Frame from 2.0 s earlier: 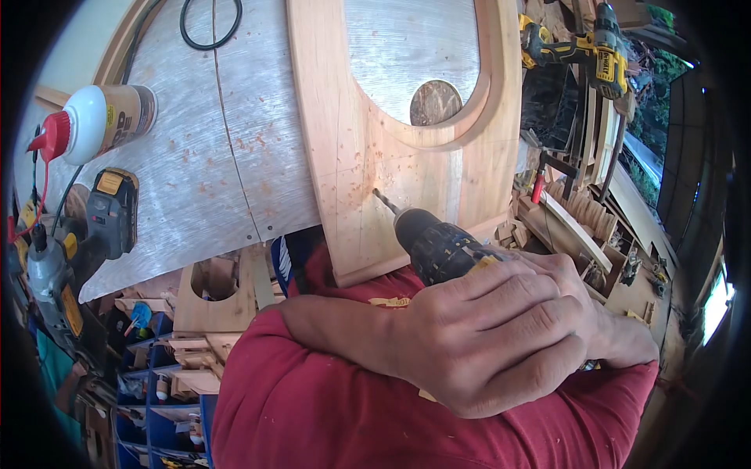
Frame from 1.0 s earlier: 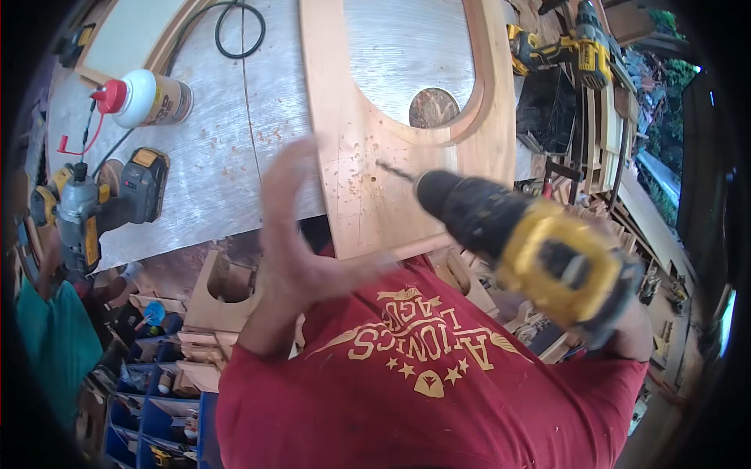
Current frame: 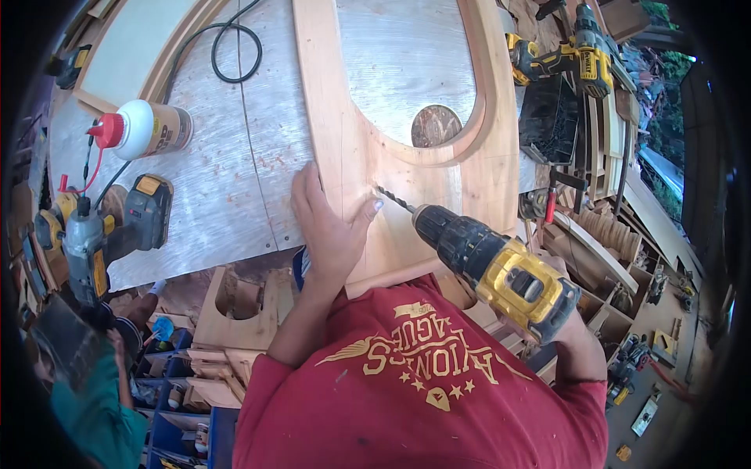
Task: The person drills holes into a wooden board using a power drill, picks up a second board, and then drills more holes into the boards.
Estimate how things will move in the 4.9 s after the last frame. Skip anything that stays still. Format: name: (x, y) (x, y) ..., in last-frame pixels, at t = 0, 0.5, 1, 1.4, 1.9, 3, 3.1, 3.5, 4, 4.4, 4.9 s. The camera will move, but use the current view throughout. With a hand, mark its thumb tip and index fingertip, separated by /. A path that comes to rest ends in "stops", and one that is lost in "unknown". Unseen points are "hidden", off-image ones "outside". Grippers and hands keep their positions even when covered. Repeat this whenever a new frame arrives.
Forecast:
yellow and black cordless drill with twist bit: (490, 264) (489, 272) (484, 257) (458, 239) (447, 218) (444, 222) stops
left hand: (368, 203)/(311, 167) (369, 198)/(314, 163) (370, 201)/(313, 162) (541, 348)/(571, 282) (558, 276)/(565, 223) (525, 282)/(551, 237) (527, 281)/(550, 238) (533, 269)/(552, 241) (540, 258)/(552, 246) (539, 249)/(547, 241) (542, 239)/(545, 228)
right hand: (496, 319)/(498, 278) (496, 328)/(495, 279) (494, 322)/(491, 263) (493, 317)/(476, 250) (496, 292)/(467, 231) (503, 291)/(476, 219) (506, 294)/(477, 220) (508, 293)/(475, 221) (508, 291)/(479, 225) (503, 289)/(474, 216) (504, 286)/(471, 211)

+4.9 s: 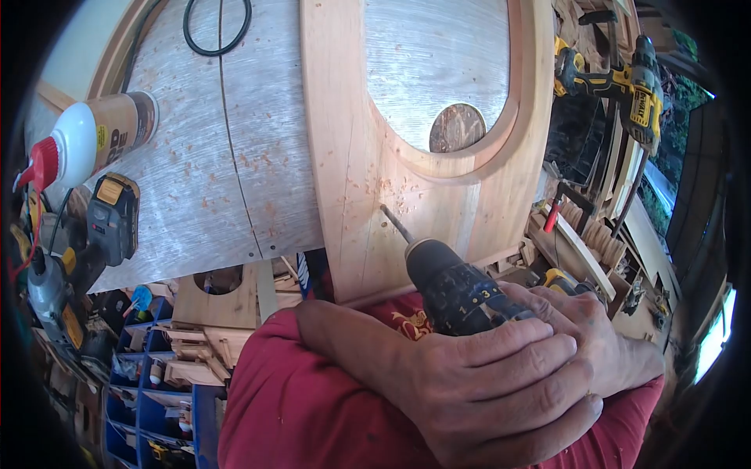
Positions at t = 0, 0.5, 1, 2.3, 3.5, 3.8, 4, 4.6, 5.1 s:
yellow and black cordless drill with twist bit: (475, 307) (476, 307) (473, 307) (559, 302) (546, 291) (534, 303) (514, 312) (489, 322) (504, 323)
left hand: (580, 384)/(589, 385) (568, 395)/(576, 392) (575, 388)/(584, 386) (408, 258)/(371, 242) (431, 304)/(396, 285) (429, 306)/(442, 258) (371, 266)/(386, 241) (363, 233)/(310, 184) (357, 239)/(303, 191)
right hand: (518, 365)/(506, 287) (518, 364)/(505, 281) (515, 364)/(505, 290) (537, 326)/(549, 307) (521, 316)/(527, 304) (503, 331)/(511, 316) (486, 337)/(497, 321) (469, 355)/(478, 341) (487, 359)/(495, 338)

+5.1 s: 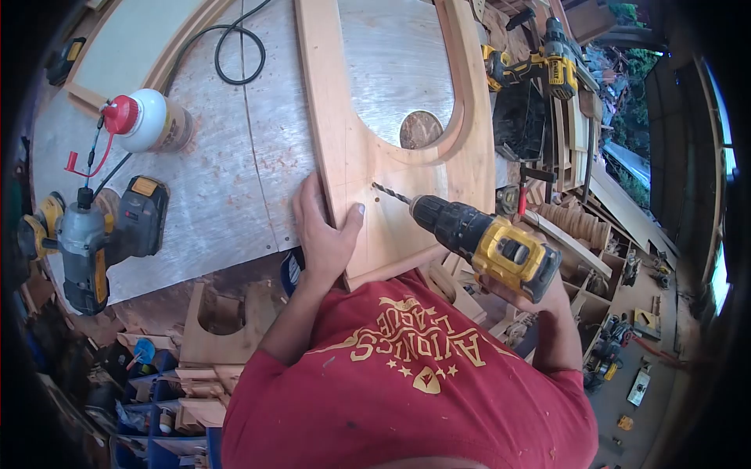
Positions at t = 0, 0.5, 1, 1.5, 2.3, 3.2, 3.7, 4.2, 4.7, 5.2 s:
yellow and black cordless drill with twist bit: (487, 240) (449, 202) (442, 191) (439, 192) (432, 188) (489, 213) (595, 231) (563, 223) (541, 206) (531, 191)
left hand: (358, 210)/(315, 174) (547, 271)/(544, 173) (545, 216)/(530, 178) (537, 225)/(530, 180) (537, 249)/(528, 186) (503, 261)/(475, 169) (389, 224)/(369, 189) (400, 207)/(354, 203) (443, 245)/(430, 235) (438, 242)/(432, 228)
right hand: (485, 280)/(483, 252) (488, 278)/(475, 231) (491, 255)/(475, 213) (490, 253)/(474, 213) unknown

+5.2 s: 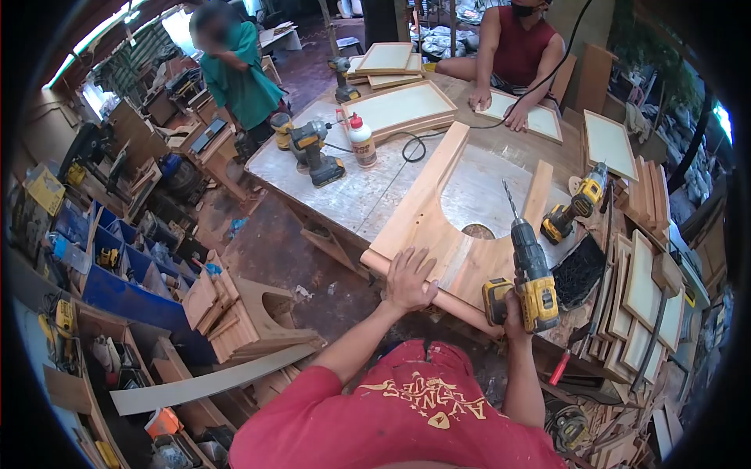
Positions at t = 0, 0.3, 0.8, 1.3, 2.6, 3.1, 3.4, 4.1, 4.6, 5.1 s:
yellow and black cordless drill with twist bit: (532, 279) (533, 277) (531, 276) (530, 275) (524, 276) (541, 356) (516, 393) (522, 362) (530, 342) (550, 304)
left hand: (434, 283)/(433, 260) (434, 282)/(433, 261) (433, 284)/(434, 261) (434, 283)/(433, 261) (382, 237)/(368, 222) (492, 284)/(501, 292) (510, 279)/(520, 289) (519, 282)/(522, 290) unknown
right hand: (507, 294)/(513, 283) (508, 293)/(513, 285) (507, 295)/(515, 279) (507, 295)/(514, 281) (502, 299)/(510, 288) (515, 375)/(532, 356) (522, 394)/(511, 394) (507, 365)/(525, 353) (524, 345)/(534, 336) (543, 307)/(549, 304)

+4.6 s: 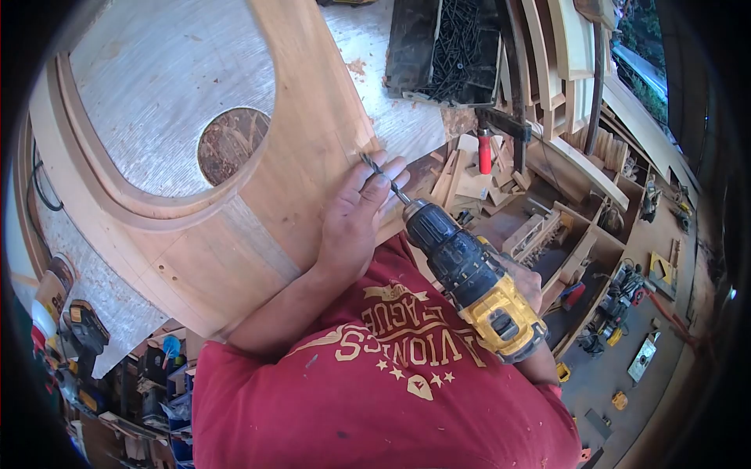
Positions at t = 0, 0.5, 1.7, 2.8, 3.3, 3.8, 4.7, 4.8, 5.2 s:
yellow and black cordless drill with twist bit: (476, 284) (493, 265) (469, 218) (463, 216) (463, 214) (459, 214) (615, 236) (600, 230) (537, 236)
right hand: (471, 292)/(475, 264) (492, 304)/(490, 258) (510, 284)/(489, 211) (499, 293)/(485, 202) (504, 287)/(483, 199) (502, 285)/(479, 202) (589, 295)/(616, 239) (574, 281)/(596, 238) (520, 291)/(539, 247)

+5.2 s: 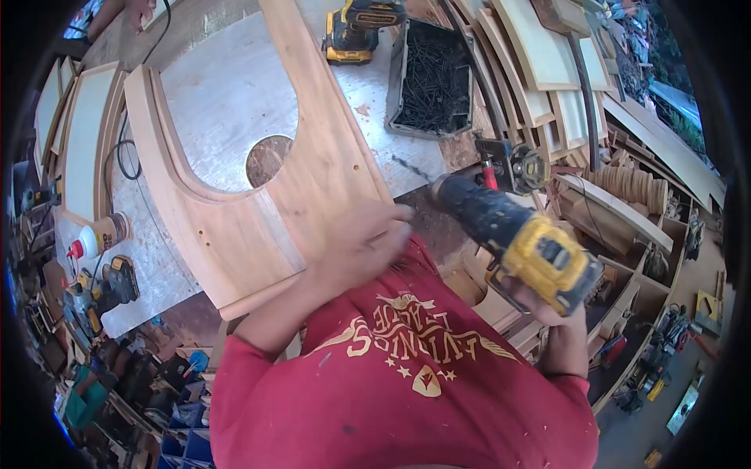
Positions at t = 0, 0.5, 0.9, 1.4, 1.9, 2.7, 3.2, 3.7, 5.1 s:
yellow and black cordless drill with twist bit: (519, 237) (465, 231) (470, 226) (460, 202) (468, 202) (376, 150) (374, 147) stops
left hand: (412, 235)/(412, 209) (356, 164)/(372, 153) (357, 163)/(371, 151) (355, 159)/(369, 149) (369, 191)/(386, 183) (441, 119)/(414, 76) (434, 114)/(409, 72) (436, 101)/(400, 68) (431, 93)/(393, 67)
right hand: (508, 298)/(521, 248) (460, 275)/(467, 247) (462, 262)/(469, 246) (463, 265)/(455, 220) (478, 277)/(472, 213) (431, 228)/(410, 155) (427, 214)/(407, 149) (425, 206)/(406, 149) (416, 200)/(405, 146)

